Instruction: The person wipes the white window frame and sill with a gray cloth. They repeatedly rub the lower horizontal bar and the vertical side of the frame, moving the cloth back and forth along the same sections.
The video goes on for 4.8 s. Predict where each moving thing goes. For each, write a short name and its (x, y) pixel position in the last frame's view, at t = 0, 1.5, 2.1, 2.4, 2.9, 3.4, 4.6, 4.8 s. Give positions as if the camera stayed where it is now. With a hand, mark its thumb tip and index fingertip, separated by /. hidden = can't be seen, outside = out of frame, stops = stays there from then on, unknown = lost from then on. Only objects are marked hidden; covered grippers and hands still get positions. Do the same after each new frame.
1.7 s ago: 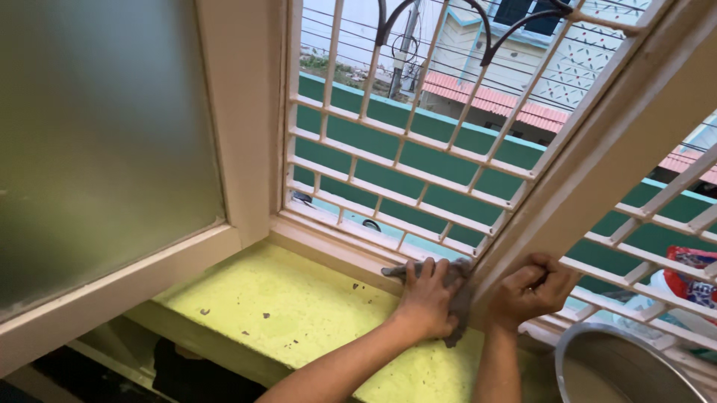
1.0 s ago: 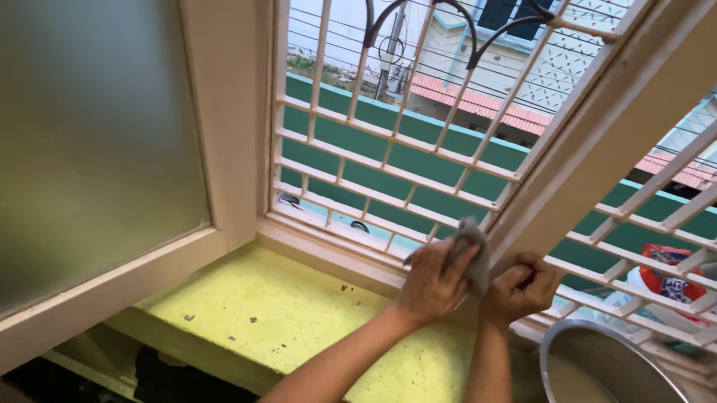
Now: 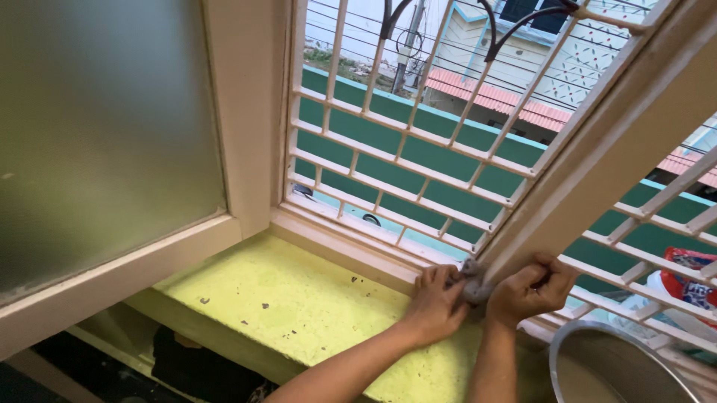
gray cloth: (470, 283) (468, 262) (432, 249) (443, 243) (465, 256) (472, 251) (491, 204) (475, 228)
left hand: (465, 311)/(468, 282) (472, 284)/(469, 248) (424, 242)/(434, 233) (420, 246)/(433, 216) (388, 230)/(397, 218) (341, 217)/(343, 196) stops
right hand: (541, 271)/(536, 261) (535, 265)/(529, 255) (452, 260)/(451, 257) (408, 259)/(414, 248) (419, 258)/(448, 230) (443, 250)/(448, 236) (468, 218)/(491, 194) (454, 239)/(472, 213)

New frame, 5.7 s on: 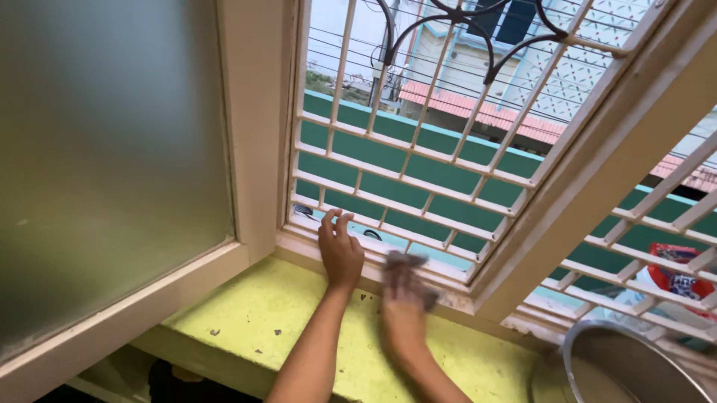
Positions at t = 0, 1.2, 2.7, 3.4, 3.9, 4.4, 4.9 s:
gray cloth: (408, 276) (433, 263) (470, 269) (407, 249) (424, 243) (450, 277) (483, 294)
left hand: (348, 237)/(351, 216) (345, 240)/(338, 224) (348, 238)/(338, 226) stops
right hand: (392, 304)/(392, 264) (414, 260)/(418, 248) (472, 285)/(486, 268) (372, 243)/(390, 223) (398, 244)/(396, 221) (447, 305)/(438, 264) (489, 305)/(511, 293)

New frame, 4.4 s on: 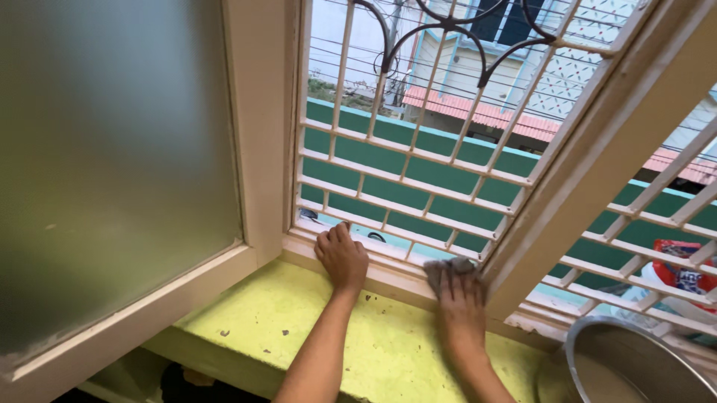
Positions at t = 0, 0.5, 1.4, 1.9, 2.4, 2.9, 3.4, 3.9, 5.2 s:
gray cloth: (453, 275) (485, 291) (462, 258) (447, 268) (404, 242) (410, 229) (392, 265) (367, 238) (338, 240)
left hand: (354, 240)/(347, 229) (352, 240)/(347, 228) (354, 242)/(347, 229) (352, 241)/(347, 227) (350, 242)/(345, 227) (349, 241)/(343, 228) (335, 236)/(334, 224) (321, 237)/(321, 228) (293, 236)/(285, 225)
right hand: (450, 302)/(441, 263) (491, 302)/(513, 289) (450, 252)/(459, 240) (437, 271)/(460, 247) (370, 241)/(387, 230) (394, 245)/(393, 218) (375, 291)/(377, 259) (359, 231)/(362, 238) (299, 245)/(302, 230)

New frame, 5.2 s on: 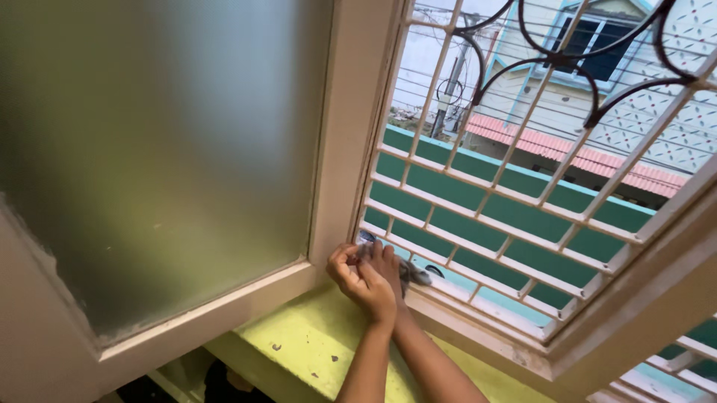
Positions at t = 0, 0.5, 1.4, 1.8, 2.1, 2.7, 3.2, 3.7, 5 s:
gray cloth: (401, 269) (400, 261) (512, 341) (528, 348) (458, 351) (456, 342) (447, 315) (437, 309) (437, 289)
left hand: (360, 261)/(354, 248) (385, 257)/(386, 248) (399, 265)/(406, 264) (411, 269)/(416, 270) (409, 267)/(415, 266) (440, 283)/(440, 281) (426, 264)/(419, 255) (454, 324)/(448, 296) (464, 301)/(452, 276)
right hand: (360, 268)/(365, 253) (363, 273)/(365, 252) (490, 362)/(487, 328) (494, 368)/(492, 328) (457, 361)/(447, 329) (518, 316)/(512, 307) (515, 317)/(510, 312) (507, 321)/(501, 317) (501, 324)/(498, 319)

